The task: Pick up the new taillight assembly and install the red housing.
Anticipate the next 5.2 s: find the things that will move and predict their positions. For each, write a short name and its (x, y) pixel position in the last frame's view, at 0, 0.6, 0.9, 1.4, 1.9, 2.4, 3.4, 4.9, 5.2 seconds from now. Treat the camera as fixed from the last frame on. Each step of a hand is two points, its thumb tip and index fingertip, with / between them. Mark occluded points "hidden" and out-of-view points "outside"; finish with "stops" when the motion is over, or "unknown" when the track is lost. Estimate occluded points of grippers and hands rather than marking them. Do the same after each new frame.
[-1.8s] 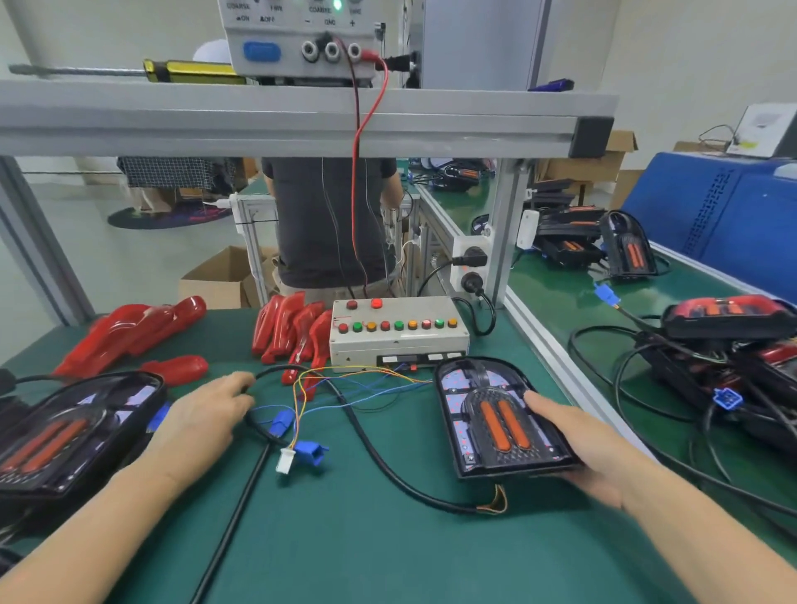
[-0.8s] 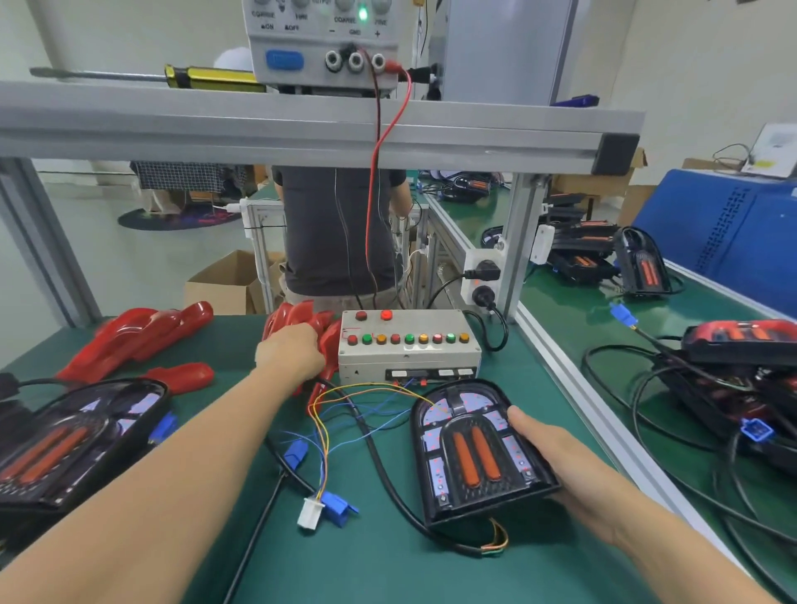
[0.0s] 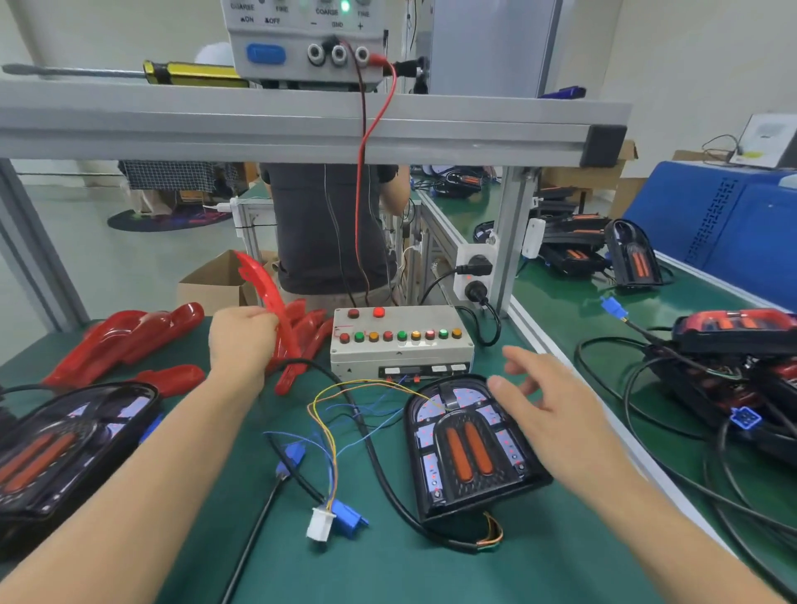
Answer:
black taillight assembly: (473, 447) (473, 447) (473, 447) (473, 447) (473, 447) (484, 439) (479, 410) (488, 409) (490, 412)
curved red housing piece: (268, 296) (381, 306) (374, 297) (464, 366) (483, 373) (488, 375) (430, 402) (437, 409) (441, 413)
white test connector with colored wires: (321, 524) (397, 525) (409, 522) (412, 514) stops
black cable with blue connector: (347, 517) (383, 507) (388, 512) (273, 482) (311, 538) stops
left hand: (269, 325)/(288, 332) (378, 327)/(388, 333) (386, 331)/(409, 337) (351, 413)/(345, 410) (403, 362)/(414, 366) (441, 383)/(439, 389) (409, 351)/(427, 347) (437, 358)/(435, 335) (440, 366)/(438, 342)
right hand: (489, 379)/(490, 352) (378, 395)/(386, 338) (397, 372)/(392, 350) (477, 426)/(465, 398) (500, 422)/(491, 385) (509, 425)/(503, 379) (461, 495)/(472, 444) (462, 503)/(461, 452) (455, 493)/(460, 460)

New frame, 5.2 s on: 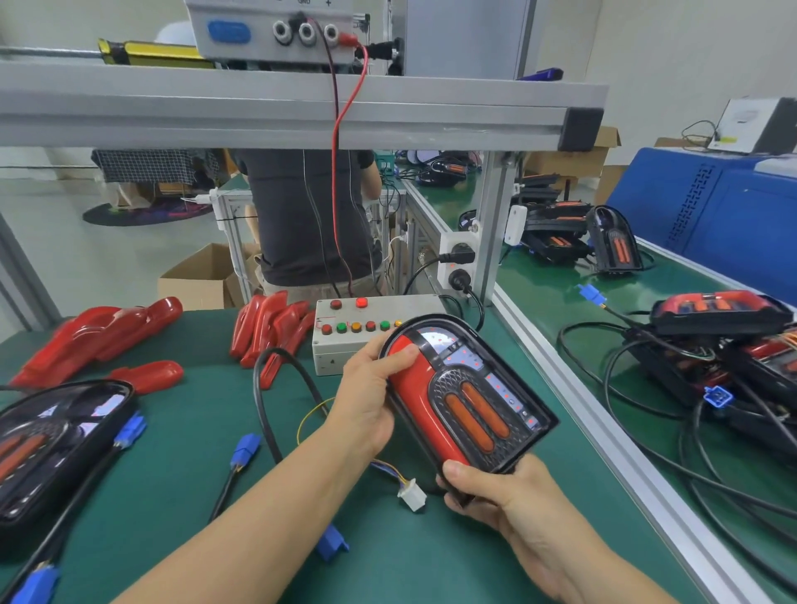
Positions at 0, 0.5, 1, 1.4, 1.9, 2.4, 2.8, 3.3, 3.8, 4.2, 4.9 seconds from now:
black taillight assembly: (468, 399) (455, 420) (476, 423) stops
curved red housing piece: (421, 401) (412, 415) (441, 417) (439, 417) (442, 415) (441, 414) (435, 404) stops
curved red housing piece: (148, 376) (148, 376) (165, 371) (175, 367) (206, 368) (234, 342) (249, 339) (216, 363) (218, 352) (273, 316) (334, 270)
black cable with blue connector: (331, 542) (331, 542) (331, 542) (331, 542) (331, 542) (331, 542) (331, 542) (331, 542) (307, 550) (313, 536) (375, 520)
black taillight assembly: (52, 448) (52, 448) (52, 448) (52, 448) (52, 448) (52, 448) (52, 448) (52, 448) (67, 469) (78, 484) (133, 431)
left hand: (421, 355)/(419, 330) (413, 339)/(419, 342) (170, 358)/(157, 342) (162, 360)/(173, 361) (205, 354)/(218, 350) (226, 323)/(245, 322) (255, 333)/(264, 324) (233, 348)/(238, 322) (211, 431)/(188, 342) (204, 432)/(170, 375) (363, 290)/(368, 251)
right hand: (437, 479)/(442, 447) (501, 406)/(489, 398) (517, 416)/(500, 422) (515, 413)/(499, 421) (517, 415)/(504, 425) (511, 415)/(499, 427) (465, 358)/(471, 342) (234, 338)/(249, 349) (264, 334)/(267, 332) (328, 295)/(322, 301) (363, 271)/(368, 248)

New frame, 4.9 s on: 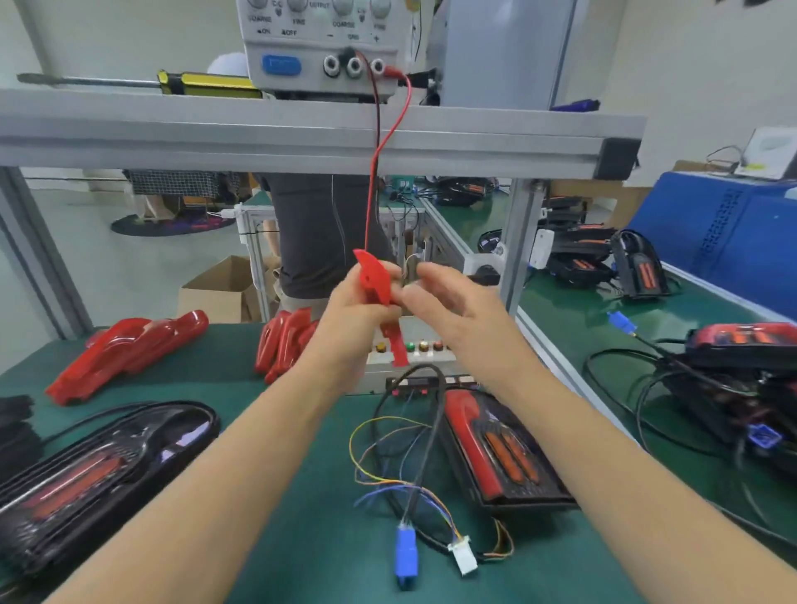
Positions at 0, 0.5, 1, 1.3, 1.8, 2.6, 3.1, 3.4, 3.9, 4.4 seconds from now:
black taillight assembly: (501, 453) (501, 453) (519, 450) (518, 451) (515, 449) (505, 464) (504, 460) (501, 461) (510, 456) (518, 446)
curved red housing piece: (471, 438) (471, 438) (464, 440) (463, 435) (461, 435) (457, 453) (445, 454) (444, 455) (453, 453) (466, 439)
curved red housing piece: (380, 296) (497, 324) (538, 428) (530, 426) (531, 424) (526, 432) (528, 426) (525, 427) (538, 424) (548, 417)
black cable with blue connector: (406, 553) (406, 553) (406, 553) (477, 594) (436, 463) hidden hidden hidden hidden hidden
left hand: (396, 312)/(402, 274) (456, 364)/(463, 318) (450, 377)/(435, 388) (445, 377)/(447, 395) (309, 387)/(328, 378) (463, 383)/(465, 390) (490, 369)/(477, 371) (489, 373)/(474, 376) (496, 367)/(482, 371) (493, 401)/(470, 335)
right hand: (400, 295)/(403, 271) (515, 367)/(513, 373) (549, 453)/(543, 434) (537, 441)/(536, 421) (539, 437)/(534, 421) (535, 476)/(527, 451) (526, 476)/(508, 449) (527, 473)/(505, 460) (535, 471)/(520, 456) (547, 462)/(528, 456)

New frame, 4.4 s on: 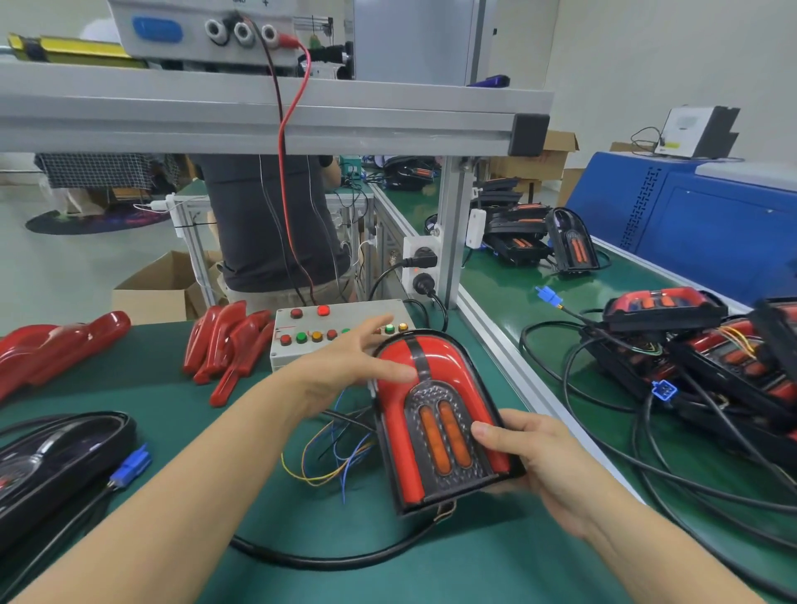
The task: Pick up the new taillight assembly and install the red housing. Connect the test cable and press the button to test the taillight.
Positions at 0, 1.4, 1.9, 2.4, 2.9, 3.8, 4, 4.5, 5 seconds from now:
black taillight assembly: (441, 422) (464, 408) stops
curved red housing piece: (397, 421) (454, 395) (453, 402) stops
curved red housing piece: (471, 391) (482, 374) (492, 381) (504, 390) stops
white test connector with colored wires: (409, 544) (409, 544) (409, 544) (399, 438) (388, 433) (380, 365) (359, 310) (347, 279) (237, 231)
black cable with blue connector: hidden (270, 264) hidden (495, 257) (607, 271) (514, 298) (427, 324) (337, 331) (226, 286)
left hand: (419, 380)/(402, 318) (289, 331)/(286, 328) (348, 359)/(354, 324) (358, 400)/(367, 409) (326, 422)/(335, 448) (365, 374)/(377, 376) (358, 330)/(369, 322) (377, 330)/(384, 321) (284, 270)/(277, 262)
right hand: (470, 434)/(457, 430) (459, 367)/(459, 342) (407, 295)/(398, 303) (498, 252)/(494, 254) (591, 258)/(584, 260) (504, 309)/(495, 309) (428, 346)/(419, 347) (354, 352)/(355, 375) outside/(397, 594)

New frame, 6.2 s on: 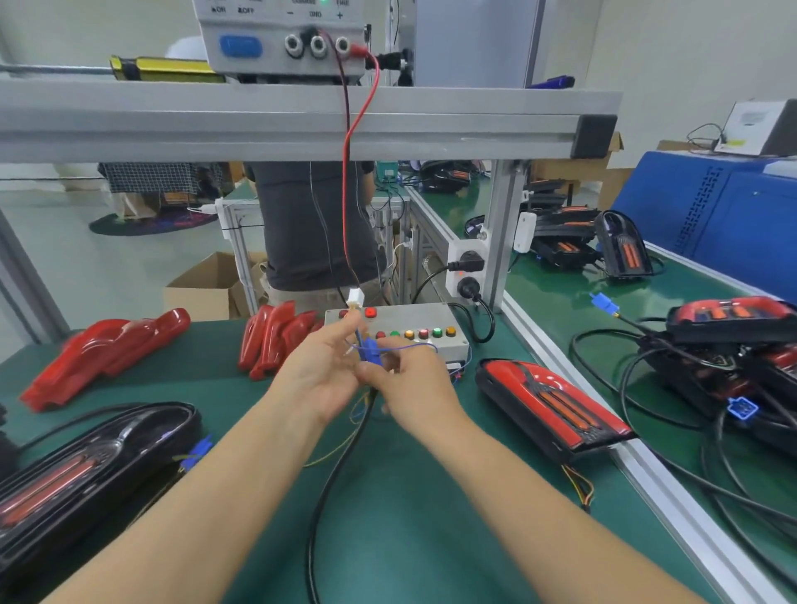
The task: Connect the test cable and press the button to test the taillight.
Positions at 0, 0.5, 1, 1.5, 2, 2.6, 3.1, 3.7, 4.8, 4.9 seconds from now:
black taillight assembly: (552, 407) (552, 407) (552, 407) (552, 407) (552, 407) (552, 407) (554, 407) (545, 427) (520, 386) (519, 386)
curved red housing piece: (529, 401) (529, 401) (529, 401) (529, 401) (529, 401) (529, 401) (529, 399) (501, 423) (482, 375) (481, 374)
curved red housing piece: (577, 395) (577, 395) (577, 395) (577, 395) (577, 395) (568, 385) (564, 381) (571, 399) (560, 380) (559, 379)
white test connector with colored wires: (356, 298) (340, 317) (391, 389) (395, 381) (384, 396) (386, 435) (406, 460) hidden (411, 467) (411, 467)
black cable with blue connector: (370, 352) (500, 282) (456, 362) (421, 384) (402, 397) (402, 441) (423, 467) (437, 477) (428, 473) (428, 473)
left hand: (365, 313)/(373, 319) (352, 344)/(352, 336) (384, 396)/(385, 396) (385, 377)/(396, 403) (382, 392)/(344, 414) (385, 430)/(396, 428) (397, 439)/(441, 452) (392, 466)/(470, 456) (310, 357)/(321, 312) (314, 360)/(328, 314)
right hand: (354, 362)/(352, 359) (476, 297)/(472, 292) (459, 369)/(443, 338) (423, 394)/(417, 373) (407, 403)/(401, 379) (529, 342)/(537, 328) (556, 390)/(584, 413) (545, 427)/(550, 412) (572, 373)/(523, 373) (571, 373)/(522, 374)

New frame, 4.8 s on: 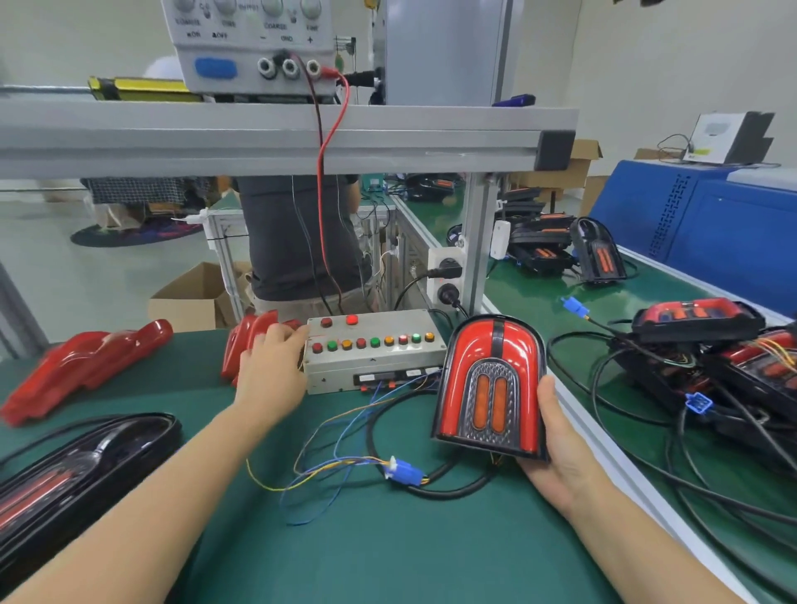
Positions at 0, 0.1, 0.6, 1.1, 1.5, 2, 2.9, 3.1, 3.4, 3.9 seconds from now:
black taillight assembly: (492, 387) (491, 387) (497, 386) (501, 386) (505, 386) (504, 384) (517, 384) stops
curved red housing piece: (457, 377) (456, 376) (464, 375) (468, 374) (472, 375) (471, 374) (485, 371) stops
left hand: (291, 364)/(302, 320) (296, 367)/(309, 322) (302, 372)/(320, 332) (309, 368)/(318, 335) (331, 372)/(332, 328) (424, 370)/(413, 323) (406, 379)/(412, 331) (406, 377)/(413, 331) (402, 381)/(413, 333) (411, 367)/(415, 321)

